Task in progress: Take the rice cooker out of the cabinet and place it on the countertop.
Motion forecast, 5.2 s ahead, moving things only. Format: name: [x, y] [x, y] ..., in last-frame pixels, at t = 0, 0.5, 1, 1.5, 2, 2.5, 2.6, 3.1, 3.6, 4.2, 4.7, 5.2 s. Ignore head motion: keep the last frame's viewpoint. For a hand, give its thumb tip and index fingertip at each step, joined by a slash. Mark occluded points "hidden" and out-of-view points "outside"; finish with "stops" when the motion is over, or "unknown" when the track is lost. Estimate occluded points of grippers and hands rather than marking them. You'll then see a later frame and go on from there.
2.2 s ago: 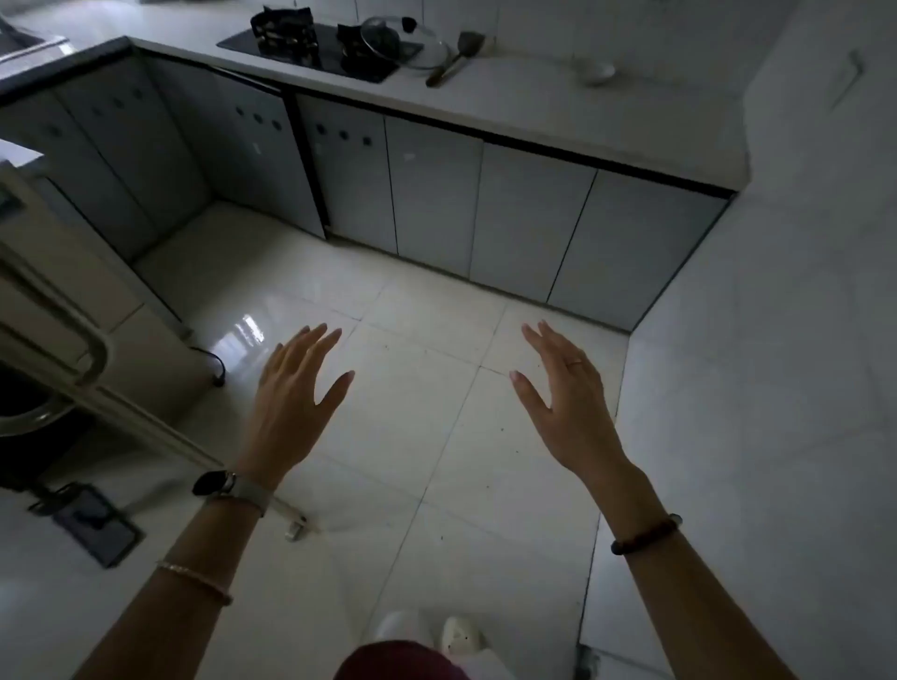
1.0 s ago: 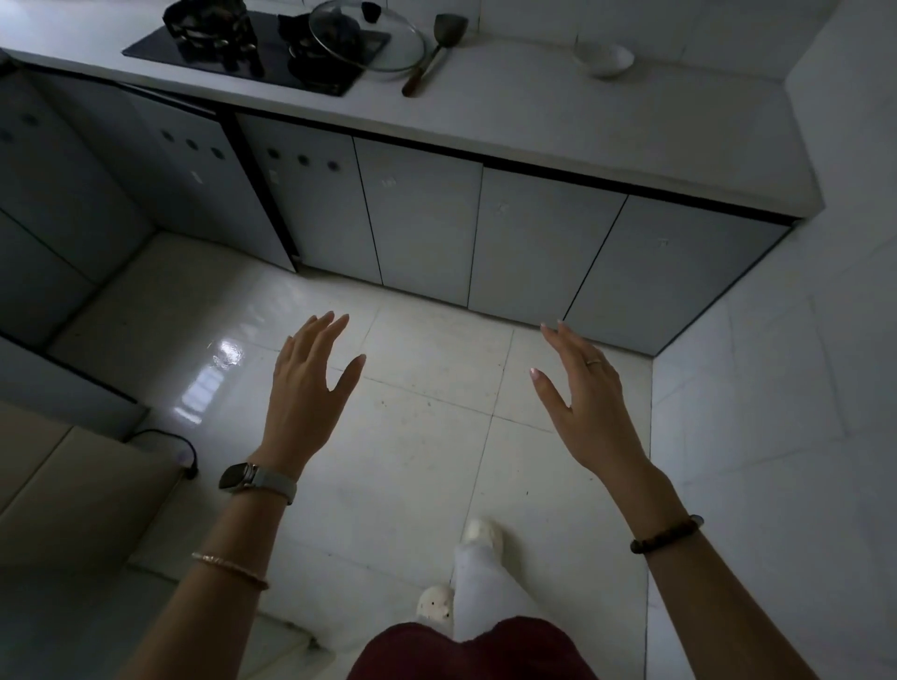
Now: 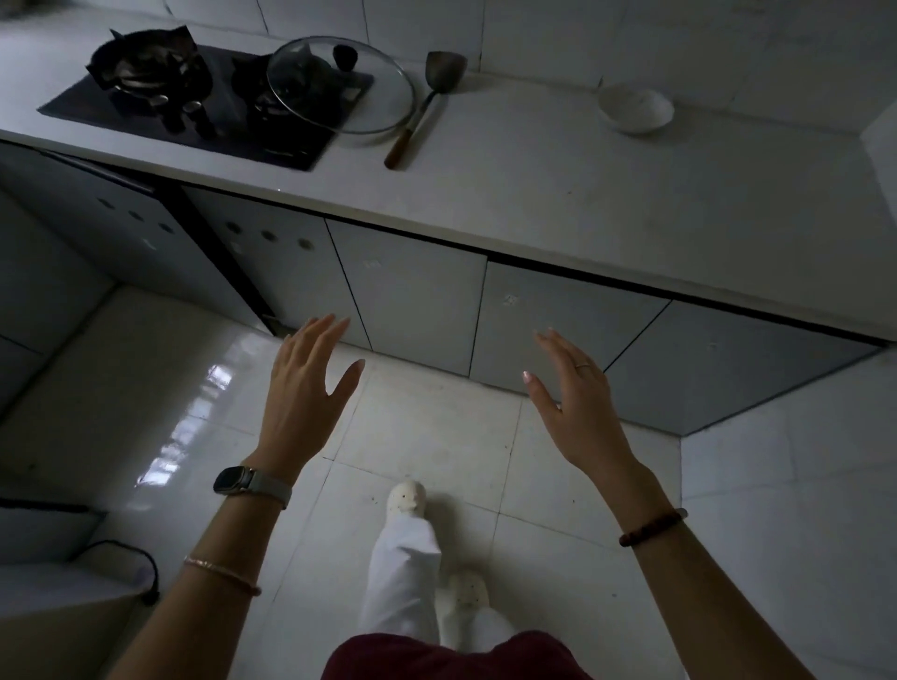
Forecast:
grey cabinet door with black frame, right-hinged: [540, 315] [540, 315] [540, 315] [540, 315] [562, 339] [570, 363] [573, 369] [602, 405] [629, 425] [629, 422] [629, 412] [629, 412]
left hand: [359, 366]/[344, 325] [409, 248]/[410, 215] [441, 249]/[442, 226] [440, 271]/[440, 251] [430, 267]/[433, 247] [453, 288]/[461, 266] [466, 297]/[473, 276] [537, 358]/[543, 335] [596, 391]/[594, 369] [543, 343]/[545, 335] [443, 259]/[457, 264] [437, 253]/[455, 255]
right hand: [531, 374]/[539, 332] [527, 269]/[538, 260] [539, 275]/[522, 278] [528, 267]/[517, 267] [530, 270]/[517, 267] [558, 335]/[532, 337] [566, 350]/[539, 351] [657, 414]/[614, 417] [731, 443]/[688, 442] [681, 352]/[683, 347] [540, 258]/[557, 239] [530, 249]/[543, 233]

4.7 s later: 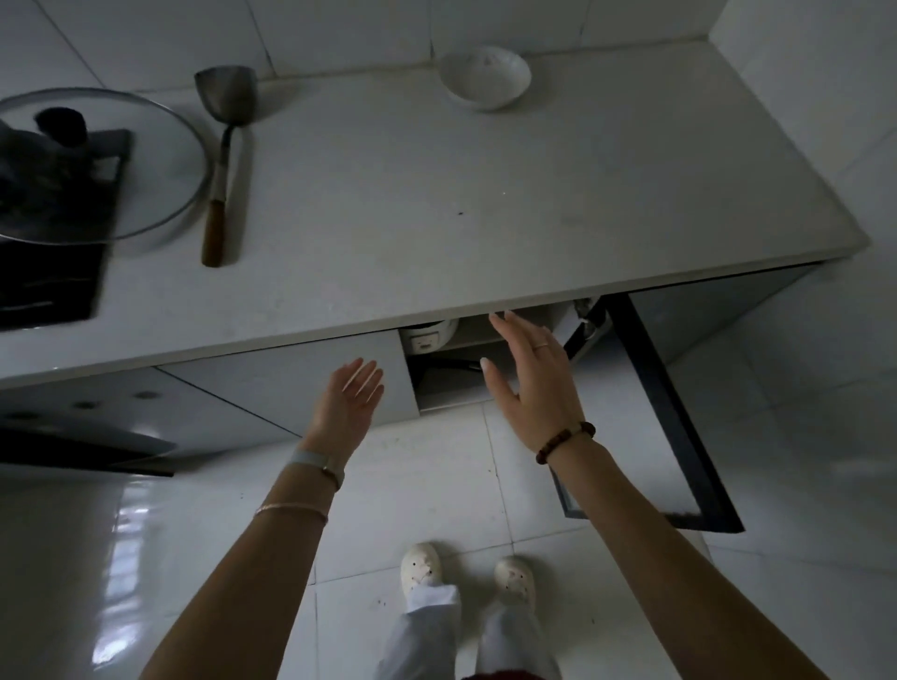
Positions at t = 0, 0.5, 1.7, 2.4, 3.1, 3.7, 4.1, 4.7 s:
grey cabinet door with black frame, left-hinged: [301, 381] [301, 385] [265, 445] [170, 516] [208, 500] stops
left hand: [349, 370]/[369, 363] [336, 353]/[358, 341] [243, 508]/[295, 482] [64, 592]/[146, 575] [31, 577]/[87, 579] [266, 472]/[238, 433] [350, 399]/[335, 376] [358, 335]/[352, 322]
right hand: [487, 357]/[496, 317] [463, 338]/[469, 304] [342, 440]/[324, 403] [148, 517]/[127, 481] [138, 506]/[122, 460] [389, 398]/[392, 358] [442, 376]/[448, 347] [463, 329]/[468, 310]

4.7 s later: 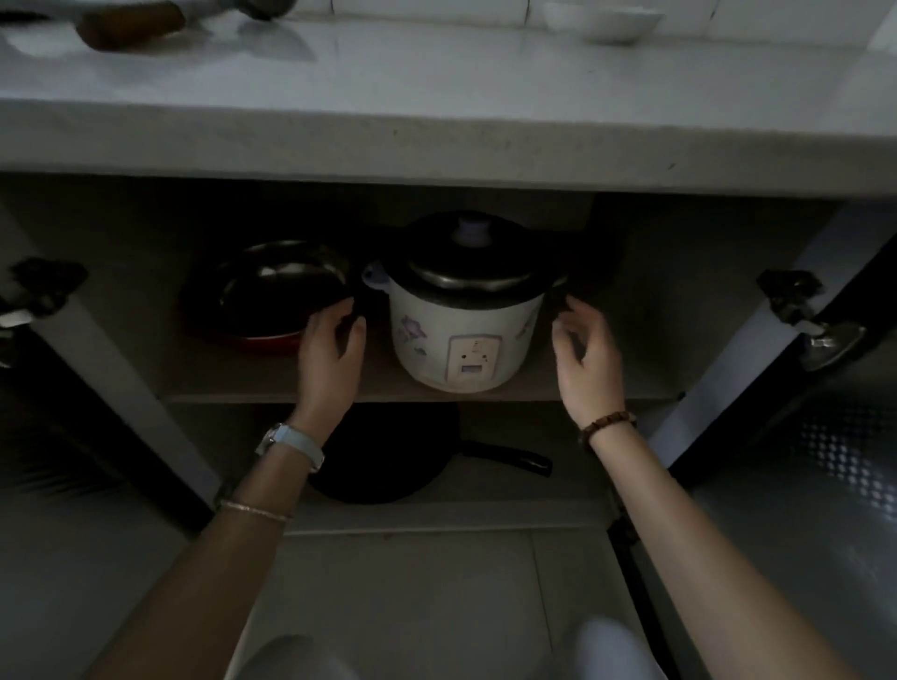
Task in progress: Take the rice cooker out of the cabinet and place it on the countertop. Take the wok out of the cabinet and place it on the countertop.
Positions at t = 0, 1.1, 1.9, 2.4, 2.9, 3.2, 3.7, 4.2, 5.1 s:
white rice cooker with steel lid: [465, 306] [469, 318] [476, 513] hidden hidden outside outside outside outside
left hand: [357, 319]/[352, 302] [355, 286]/[374, 291] [168, 499]/[189, 515] unknown
right hand: [557, 325]/[568, 298] [577, 280]/[571, 276] [695, 428]/[660, 456] unknown

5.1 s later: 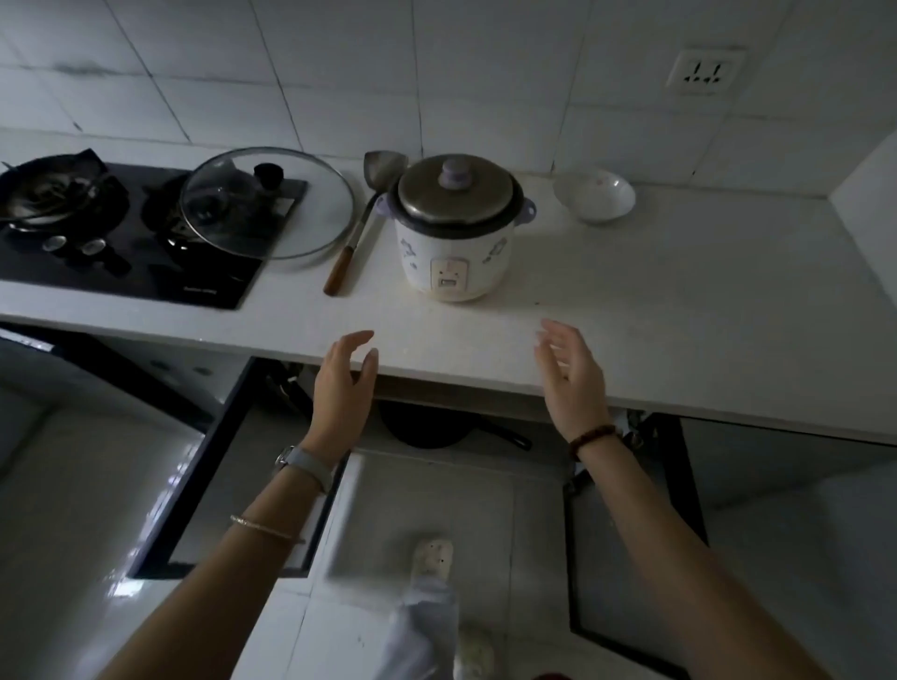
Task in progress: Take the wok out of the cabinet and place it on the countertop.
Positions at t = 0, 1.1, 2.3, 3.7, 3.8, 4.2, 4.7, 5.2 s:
black wok with long handle: [426, 425] [426, 425] [425, 408] [411, 444] [408, 452] [398, 479] [367, 489] [301, 509]
left hand: [372, 353]/[372, 335] [418, 468]/[419, 452] [469, 450]/[476, 451] [455, 495]/[455, 499] [455, 508]/[457, 513] [460, 538]/[459, 550] [462, 552]/[462, 573] [416, 547]/[420, 570]
right hand: [539, 342]/[541, 324] [488, 474]/[494, 455] [493, 457]/[499, 444] [447, 513]/[445, 515] [447, 524]/[446, 532] [453, 562]/[449, 574] [450, 603]/[456, 621] [410, 621]/[423, 635]

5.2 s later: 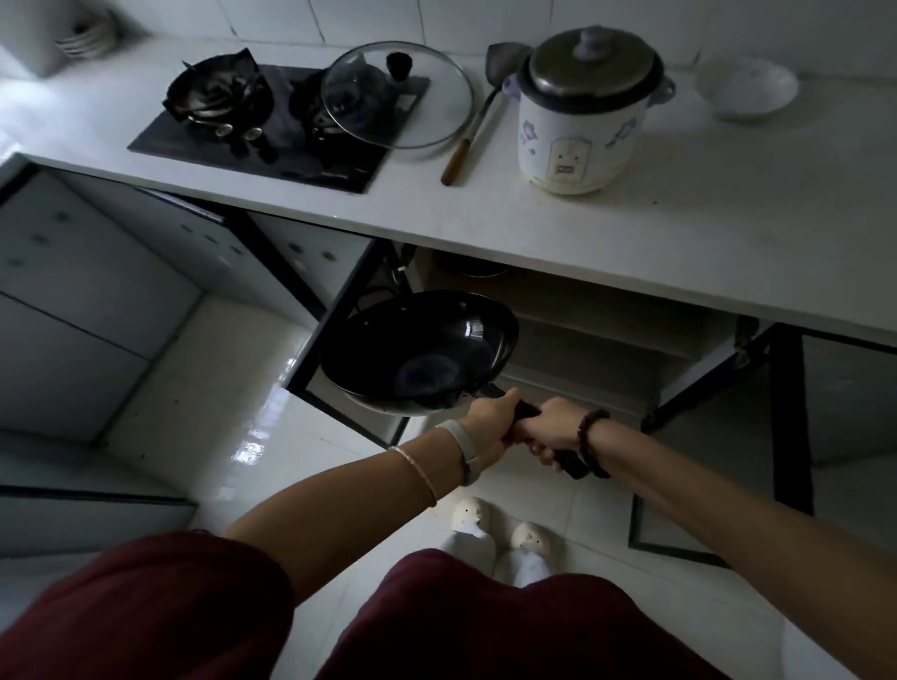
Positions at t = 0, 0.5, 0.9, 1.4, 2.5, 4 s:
black wok with long handle: [419, 351] [434, 360] [441, 306] [473, 183] outside outside
left hand: [515, 392]/[518, 407] [552, 407]/[555, 422] [573, 368]/[566, 382] [622, 295]/[614, 313] outside outside
right hand: [510, 434]/[521, 443] [541, 451]/[551, 462] [560, 427]/[562, 434] [603, 365]/[615, 373] outside/[896, 262] [873, 268]/[877, 271]

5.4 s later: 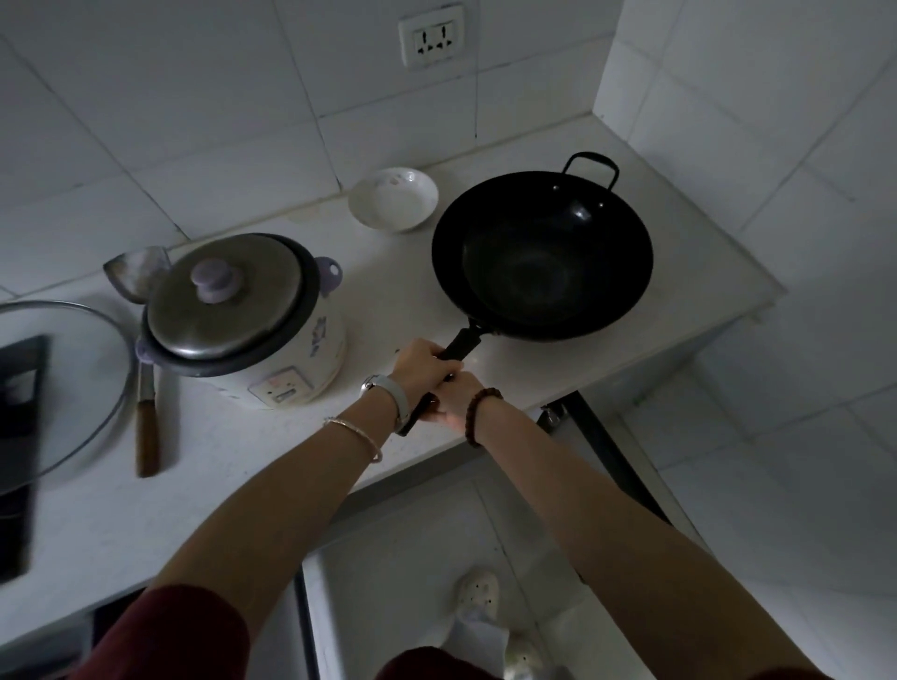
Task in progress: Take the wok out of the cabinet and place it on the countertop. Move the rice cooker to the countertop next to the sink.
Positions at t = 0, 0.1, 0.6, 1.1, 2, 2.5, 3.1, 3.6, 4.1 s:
grey cabinet door with black frame, right-hinged: [603, 463] [603, 463] [603, 463] [603, 463] [589, 483] [566, 488] [520, 458] [500, 446] [497, 444]
left hand: [462, 362]/[458, 364] [458, 361]/[453, 363] [434, 382]/[433, 363] [521, 571]/[507, 533] [607, 653]/[590, 613] [552, 663]/[535, 625] outside/[405, 663] [322, 626]/[316, 600] [301, 608]/[296, 577]
right hand: [435, 383]/[432, 377] [433, 388]/[431, 381] [460, 403]/[453, 402] [642, 519]/[629, 534] [726, 557]/[704, 574] [666, 567]/[653, 597] [509, 559]/[501, 578] [441, 493]/[425, 503] [421, 471]/[409, 472]

